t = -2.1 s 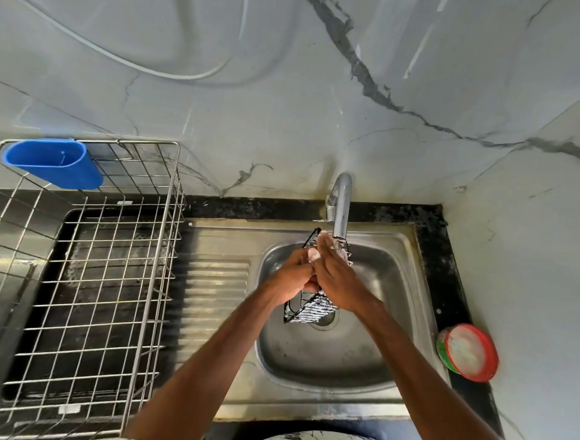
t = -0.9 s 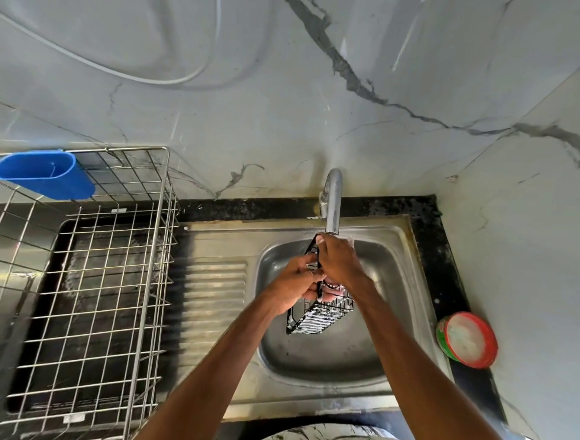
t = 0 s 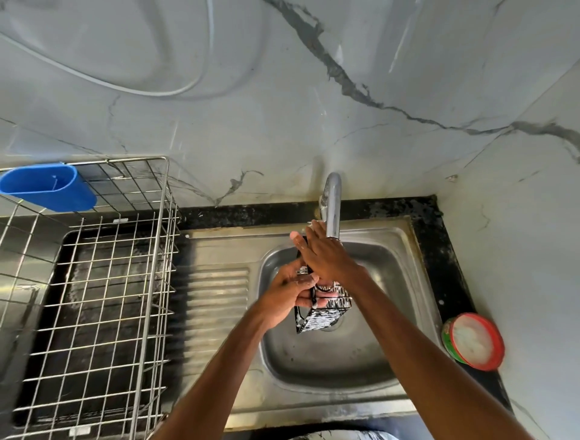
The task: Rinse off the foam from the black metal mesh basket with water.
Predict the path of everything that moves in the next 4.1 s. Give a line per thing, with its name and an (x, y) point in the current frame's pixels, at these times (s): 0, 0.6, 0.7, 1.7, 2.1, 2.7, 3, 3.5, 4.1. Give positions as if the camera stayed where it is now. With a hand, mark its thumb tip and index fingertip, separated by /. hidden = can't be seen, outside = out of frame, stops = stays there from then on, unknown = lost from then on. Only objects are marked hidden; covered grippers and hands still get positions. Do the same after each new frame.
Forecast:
black wire mesh basket: (321, 286) (310, 278) (308, 273) (317, 288) (312, 271) (306, 279) (311, 278) (315, 283) (327, 277)
left hand: (317, 276)/(322, 260) (307, 268)/(304, 256) (306, 265)/(298, 252) (309, 272)/(311, 252) (311, 257)/(310, 237) (306, 255)/(309, 239) (313, 249)/(316, 239) (319, 226)/(323, 226) (318, 236)/(331, 237)
right hand: (300, 250)/(310, 224) (291, 248)/(305, 224) (293, 270)/(305, 239) (305, 241)/(312, 226) (315, 302)/(332, 262) (304, 254)/(314, 232) (323, 292)/(337, 255) (329, 227)/(320, 231) (320, 246)/(327, 240)

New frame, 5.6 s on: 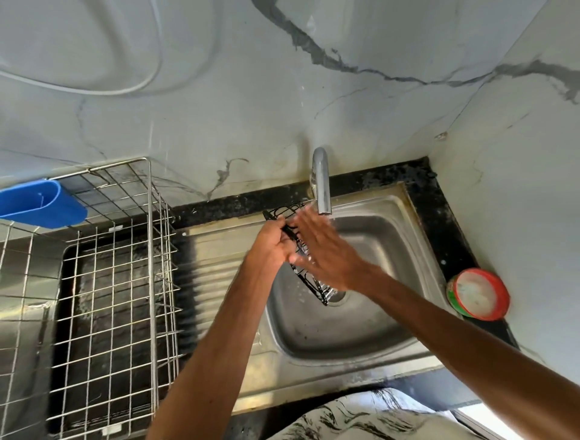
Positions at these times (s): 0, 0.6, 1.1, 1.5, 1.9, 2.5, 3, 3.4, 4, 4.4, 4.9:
black wire mesh basket: (304, 252) (310, 253) (310, 242) (314, 241) (314, 249) (306, 242) (306, 241) (306, 235) (311, 241) (310, 245) (306, 243)
left hand: (284, 221)/(295, 223) (291, 223)/(302, 225) (284, 223)/(301, 228) (281, 226)/(298, 238) (279, 227)/(289, 245) (268, 222)/(282, 234) (263, 221)/(283, 230) (261, 215)/(279, 229) (263, 220)/(277, 233) (268, 216)/(281, 227) (269, 221)/(279, 215)
right hand: (292, 255)/(299, 216) (300, 254)/(303, 219) (307, 214)/(301, 228) (309, 267)/(319, 233) (298, 213)/(305, 209) (294, 215)/(302, 199) (300, 250)/(309, 218) (321, 215)/(323, 204) (301, 216)/(296, 209) (313, 246)/(318, 222) (297, 240)/(310, 212)

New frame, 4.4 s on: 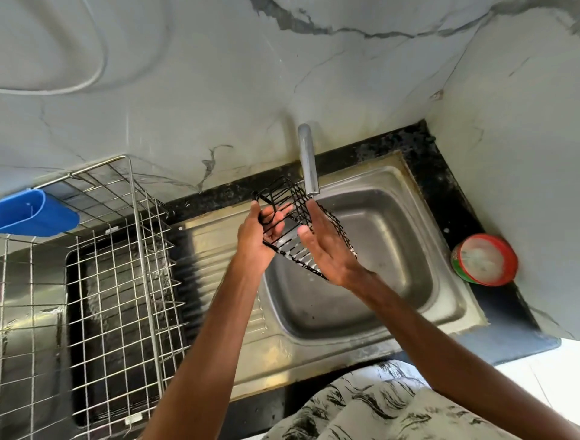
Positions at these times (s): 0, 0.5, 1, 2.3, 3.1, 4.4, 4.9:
black wire mesh basket: (303, 228) (299, 226) (304, 216) (297, 210) (295, 213) (286, 224) (289, 220)
left hand: (257, 202)/(270, 212) (259, 207)/(268, 199) (255, 197)/(263, 203) (246, 202)/(256, 210) (247, 201)/(264, 205) (237, 218)/(250, 228) (230, 218)/(246, 227)
right hand: (304, 229)/(308, 203) (287, 224)/(299, 193) (282, 220)/(293, 186) (324, 240)/(345, 212) (322, 173)/(313, 173) (332, 229)/(345, 215) (326, 225)/(332, 207)

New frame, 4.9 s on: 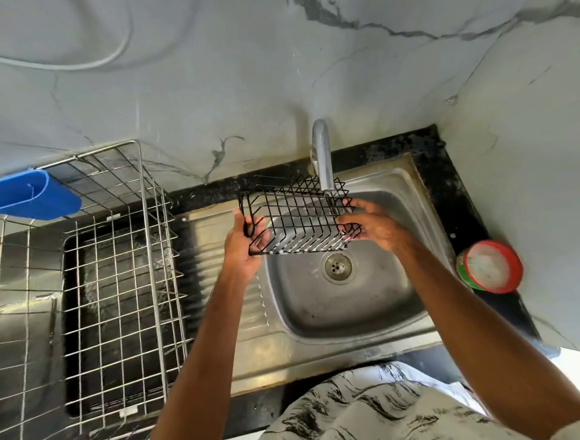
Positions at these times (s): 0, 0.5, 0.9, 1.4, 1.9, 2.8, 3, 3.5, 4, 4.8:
black wire mesh basket: (299, 217) (322, 216) (321, 218) (306, 227) (311, 223) (306, 225) (313, 222) (309, 225) stops
left hand: (240, 212)/(256, 221) (298, 211)/(282, 219) (292, 222)/(283, 227) (286, 217)/(272, 235) (286, 217)/(267, 231) (286, 213)/(269, 231) (288, 211)/(270, 229) (280, 211)/(263, 232) (287, 207)/(265, 226) (288, 215)/(270, 235)
right hand: (337, 223)/(341, 206) (352, 219)/(371, 196) (355, 219)/(370, 192) (325, 194)/(311, 195) (368, 205)/(360, 206) (311, 209)/(302, 203) (298, 253)/(297, 219) (295, 245)/(296, 213) (338, 202)/(330, 191) (303, 231)/(303, 209)

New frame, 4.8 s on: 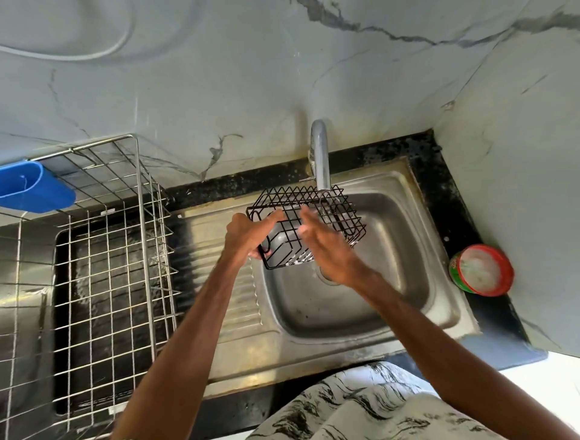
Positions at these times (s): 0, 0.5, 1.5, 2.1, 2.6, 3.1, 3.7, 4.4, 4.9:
black wire mesh basket: (305, 225) (309, 236) (293, 231) (324, 205) (318, 211) (301, 213) (287, 236) (325, 240) (331, 234)
left hand: (284, 214)/(266, 233) (294, 219)/(272, 235) (277, 223)/(259, 238) (302, 179)/(278, 195) (308, 175)/(282, 201) (285, 184)/(262, 198) (264, 223)/(244, 224) (282, 235)/(282, 230) (301, 222)/(275, 222)
right hand: (300, 230)/(300, 209) (295, 221)/(294, 195) (323, 212)/(340, 195) (282, 230)/(301, 192) (311, 218)/(328, 191) (311, 226)/(313, 200) (328, 234)/(333, 237) (361, 253)/(378, 231) (372, 248)/(382, 228)

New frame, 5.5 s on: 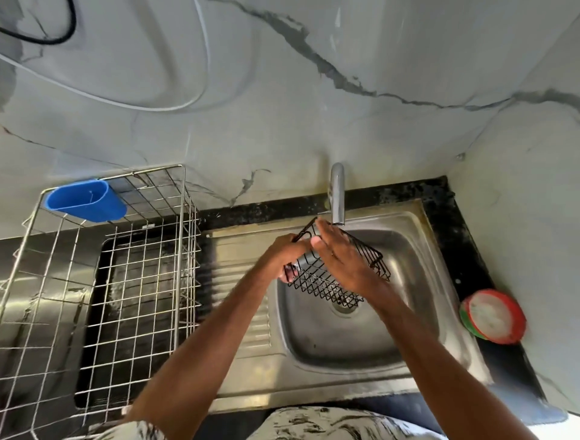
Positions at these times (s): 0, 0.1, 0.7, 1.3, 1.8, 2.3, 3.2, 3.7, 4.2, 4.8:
black wire mesh basket: (333, 264) (332, 261) (312, 260) (304, 256) (297, 250) (312, 250) (330, 245) (321, 241) (308, 247) (301, 246)
left hand: (316, 241)/(301, 249) (314, 238)/(301, 243) (322, 239)/(296, 234) (296, 244)/(275, 237) (282, 239)/(262, 238) (299, 238)/(279, 237) (327, 224)/(302, 227) (310, 222)/(290, 234) (303, 224)/(274, 228) (293, 226)/(269, 237)
right hand: (315, 241)/(316, 219) (312, 242)/(315, 215) (332, 245)/(337, 227) (340, 249)/(346, 232) (323, 240)/(331, 219) (310, 241)/(324, 221) (310, 266)/(327, 232) (309, 254)/(327, 225) (323, 252)/(334, 233) (333, 254)/(336, 231)

